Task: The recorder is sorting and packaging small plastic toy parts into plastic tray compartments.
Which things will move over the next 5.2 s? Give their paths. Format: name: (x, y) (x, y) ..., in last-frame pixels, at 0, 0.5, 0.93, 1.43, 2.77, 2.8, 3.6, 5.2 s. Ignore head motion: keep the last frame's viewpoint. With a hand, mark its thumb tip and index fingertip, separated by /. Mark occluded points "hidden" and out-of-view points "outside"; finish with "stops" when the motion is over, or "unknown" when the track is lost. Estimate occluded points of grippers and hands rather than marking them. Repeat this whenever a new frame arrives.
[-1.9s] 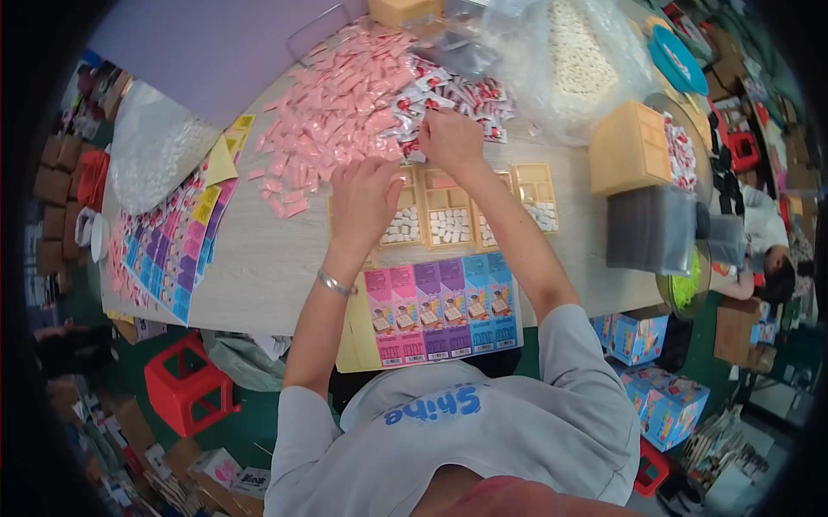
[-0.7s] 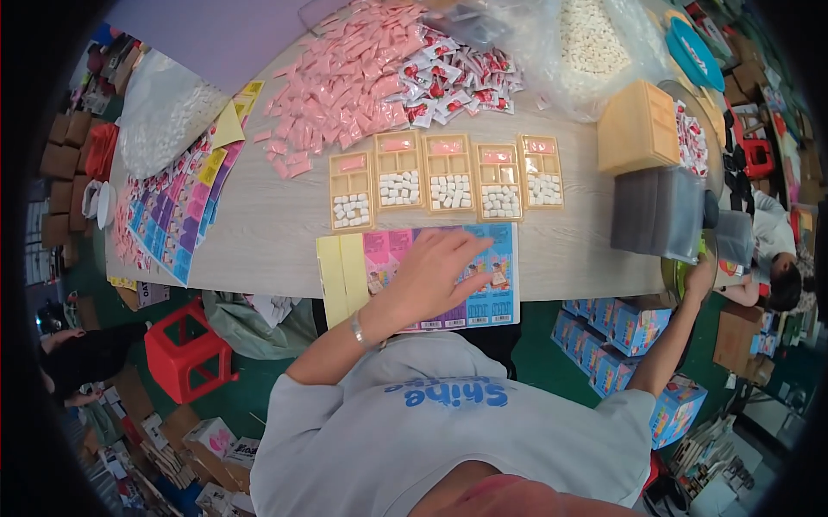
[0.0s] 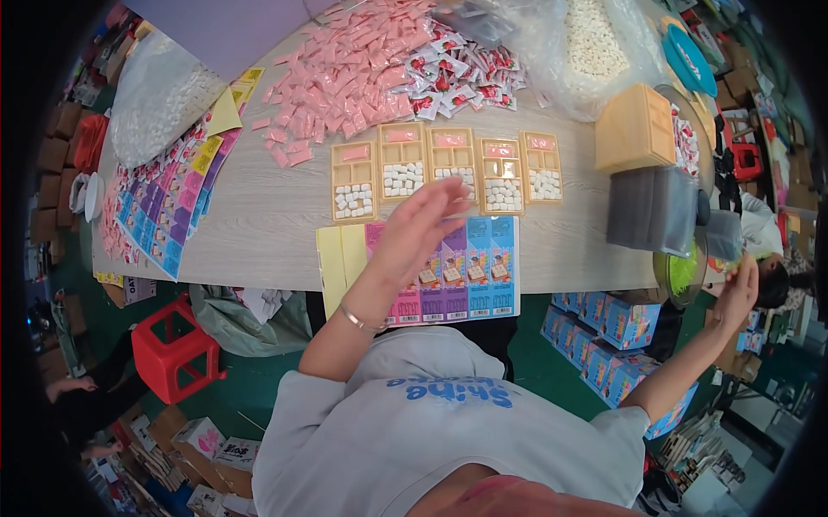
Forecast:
bunch of small green plastic sticks: (737, 264) (463, 146) (479, 134) (503, 155) (459, 162) (458, 162) hidden (378, 213)
left hand: (443, 199)/(460, 182) (448, 138)/(474, 134) (452, 131)/(475, 133) (499, 134)/(505, 150) (463, 148)/(477, 147) (464, 149)/(477, 148) (356, 156)/(383, 157) (344, 219)/(375, 174)
right hand: (748, 260)/(744, 253) (461, 152)/(458, 150) (477, 141)/(475, 137) (507, 156)/(503, 154) (480, 163)/(475, 160) (475, 166)/(469, 164) (431, 158)/(427, 148) (379, 219)/(382, 220)

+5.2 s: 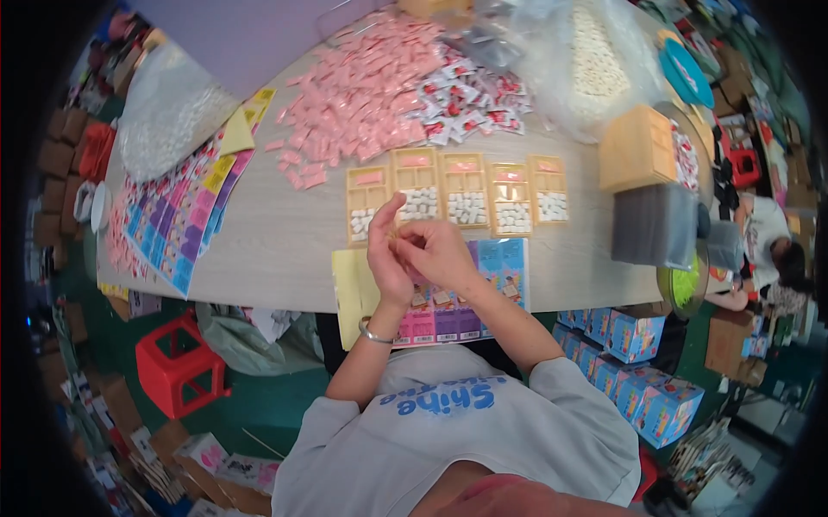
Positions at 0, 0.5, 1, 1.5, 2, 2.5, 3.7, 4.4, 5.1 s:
bunch of small green plastic sticks: (395, 238) (706, 267) hidden hidden hidden hidden hidden hidden hidden
strawberry-print sachet: hidden (467, 124) (463, 126) (467, 163) stops
strawberry-print sachet: hidden hidden hidden (516, 126) (528, 147) (512, 170) stops
strawberry-print sachet: hidden hidden hidden hidden hidden (490, 125) (548, 165) stops
strawberry-print sachet: hidden hidden hidden hidden hidden (456, 96) (417, 160) (418, 165) hidden
strawberry-print sachet: hidden hidden hidden hidden hidden hidden hidden (462, 131) (381, 186)
left hand: (364, 244)/(391, 199) (465, 132)/(457, 121) (460, 127)/(458, 127) (461, 156)/(455, 153) (466, 175)/(466, 167) (471, 130)/(476, 123) (410, 168)/(417, 161) (431, 189)/(428, 169) (363, 181)/(363, 179)
right hand: (395, 243)/(397, 243) (705, 266)/(704, 270) (711, 258)/(719, 254) (517, 129)/(524, 126) (539, 150)/(537, 150) (508, 133)/(509, 127) (559, 164)/(560, 160) (472, 131)/(463, 126) (388, 180)/(386, 179)

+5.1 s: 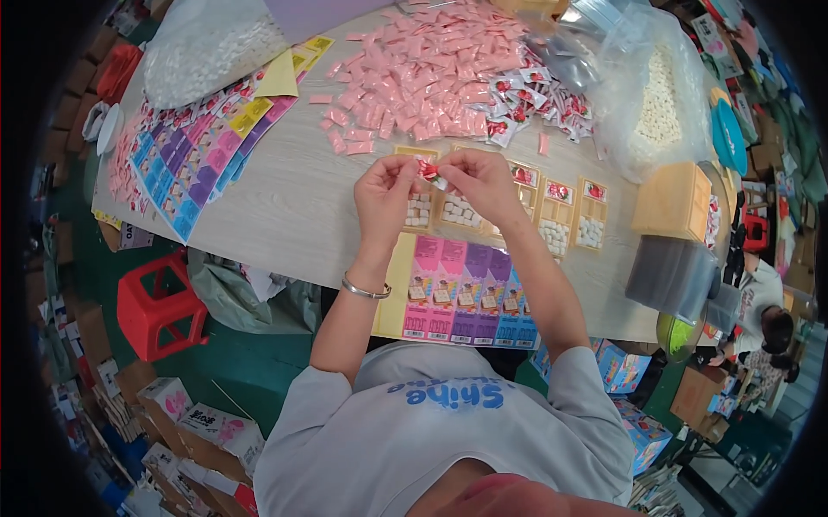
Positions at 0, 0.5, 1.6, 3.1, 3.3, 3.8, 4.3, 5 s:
strawberry-print sachet: (432, 173) (413, 160) (422, 159) stops
pink label sticker: (420, 287) (420, 287) (439, 303) (464, 311) (472, 303) (434, 301) (462, 281) (503, 281)
left hand: (415, 164)/(415, 162) (377, 240)/(365, 215) (418, 252)/(413, 246) (450, 298)/(453, 287) (453, 290)/(458, 280) (425, 288)/(426, 281) (452, 262)/(454, 256) (485, 257)/(490, 254)
right hand: (441, 169)/(438, 167) (427, 173)/(434, 163) (445, 265)/(442, 256) (603, 315)/(604, 306) (673, 460)/(679, 468) (605, 507)/outside (703, 340)/(707, 339) (688, 272)/(683, 274)

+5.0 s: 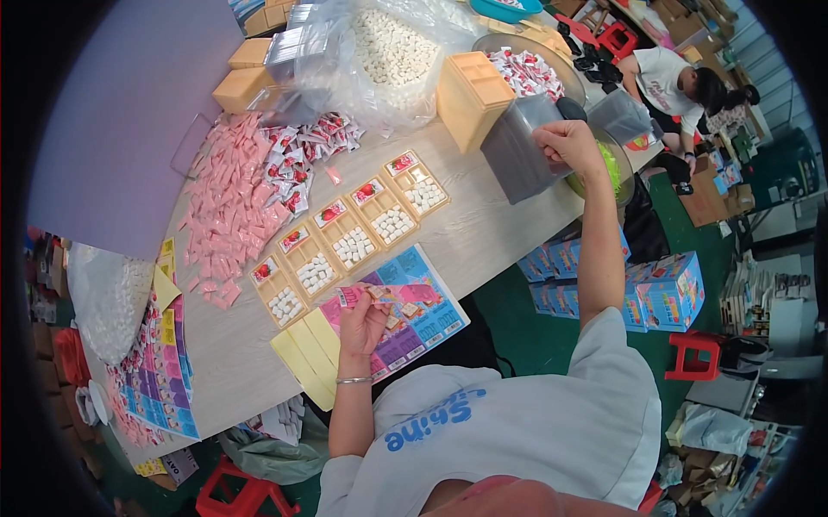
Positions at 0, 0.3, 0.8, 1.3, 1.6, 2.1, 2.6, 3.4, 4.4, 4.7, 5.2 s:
pink label sticker: (387, 296) (387, 301) (390, 304) (389, 302) (387, 303) (388, 298) (391, 297) (349, 323) (355, 321) stops
clear plastic lid: (551, 149) (563, 143) (414, 183) (411, 184) (401, 178) stops
clear plastic lid: hidden hidden hidden hidden hidden (548, 146) (550, 145) hidden (388, 204) stops
left hand: (361, 291)/(363, 286) (363, 297)/(364, 291) (368, 300)/(369, 293) (364, 297)/(364, 290) (364, 299)/(364, 292) (364, 296)/(365, 289) (368, 295)/(370, 289) (328, 324)/(330, 320) (333, 320)/(332, 312) stops
right hand: (535, 133)/(535, 138) (572, 117)/(566, 123) (429, 166)/(437, 170) (423, 175)/(434, 161) (493, 151)/(508, 135) (539, 133)/(539, 139) (541, 132)/(540, 138) (431, 159)/(424, 170) (436, 169)/(446, 152) (538, 132)/(546, 132) (541, 132)/(540, 138)

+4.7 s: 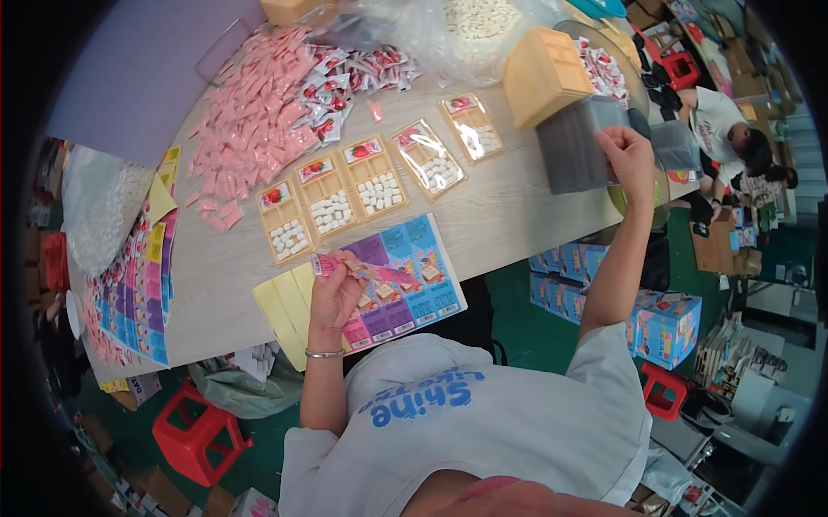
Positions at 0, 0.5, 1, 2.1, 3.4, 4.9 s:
clear plastic lid: hidden hidden hidden hidden (607, 143) (385, 167)
right hand: (604, 131)/(610, 134) (606, 133)/(603, 138) (481, 129)/(472, 151) (566, 131)/(584, 115) (601, 134)/(605, 136) (346, 178)/(357, 165)

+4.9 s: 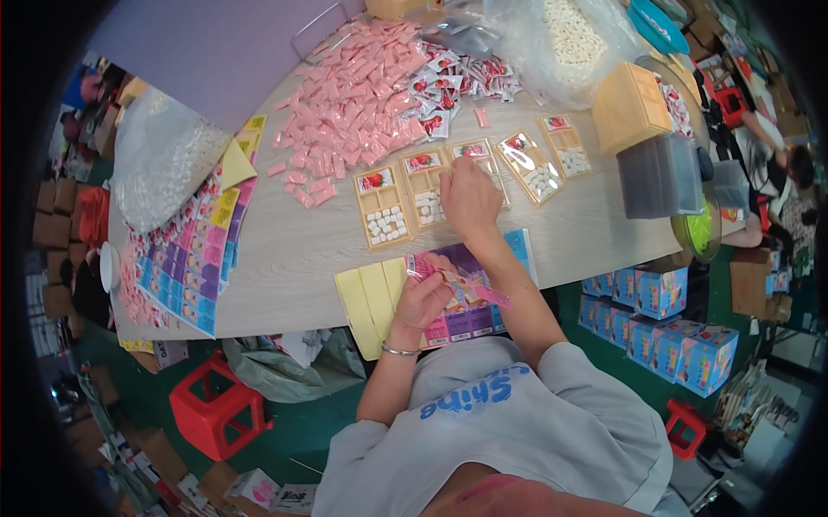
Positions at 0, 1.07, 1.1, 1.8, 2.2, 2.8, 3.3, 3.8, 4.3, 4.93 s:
yellow compartment tray with white pieces: (382, 207) (382, 207) (382, 207) (382, 207) (382, 207) (382, 207) (382, 207) (381, 209) (381, 204) (447, 232)
strawberry-print sachet: (375, 181) (375, 181) (375, 181) (375, 181) (375, 181) (375, 181) (375, 181) (371, 182) (370, 175) (442, 202)
pink label sticker: (457, 280) (449, 276) (450, 274) (435, 281) (321, 277) (351, 246) (383, 199) (383, 200) (384, 197) (439, 228)
clear plastic lid: hidden (686, 182) (686, 181) (715, 179) (377, 208) (371, 210) (371, 210) (374, 210) (373, 206) (445, 233)
left hand: (437, 274)/(437, 266) (424, 269)/(427, 260) (425, 268)/(427, 259) (401, 277)/(402, 273) (301, 292)/(304, 284) (330, 253)/(328, 246) (366, 202)/(366, 210) (369, 202)/(355, 209) (376, 206)/(368, 202) (436, 240)/(423, 215)
right hand: (446, 176)/(458, 166) (676, 178)/(674, 188) (675, 177)/(674, 188) (706, 168)/(705, 170) (401, 200)/(401, 213) (419, 203)/(423, 175) (407, 191)/(413, 190) (401, 191)/(414, 185) (410, 183)/(413, 179) (465, 232)/(454, 211)

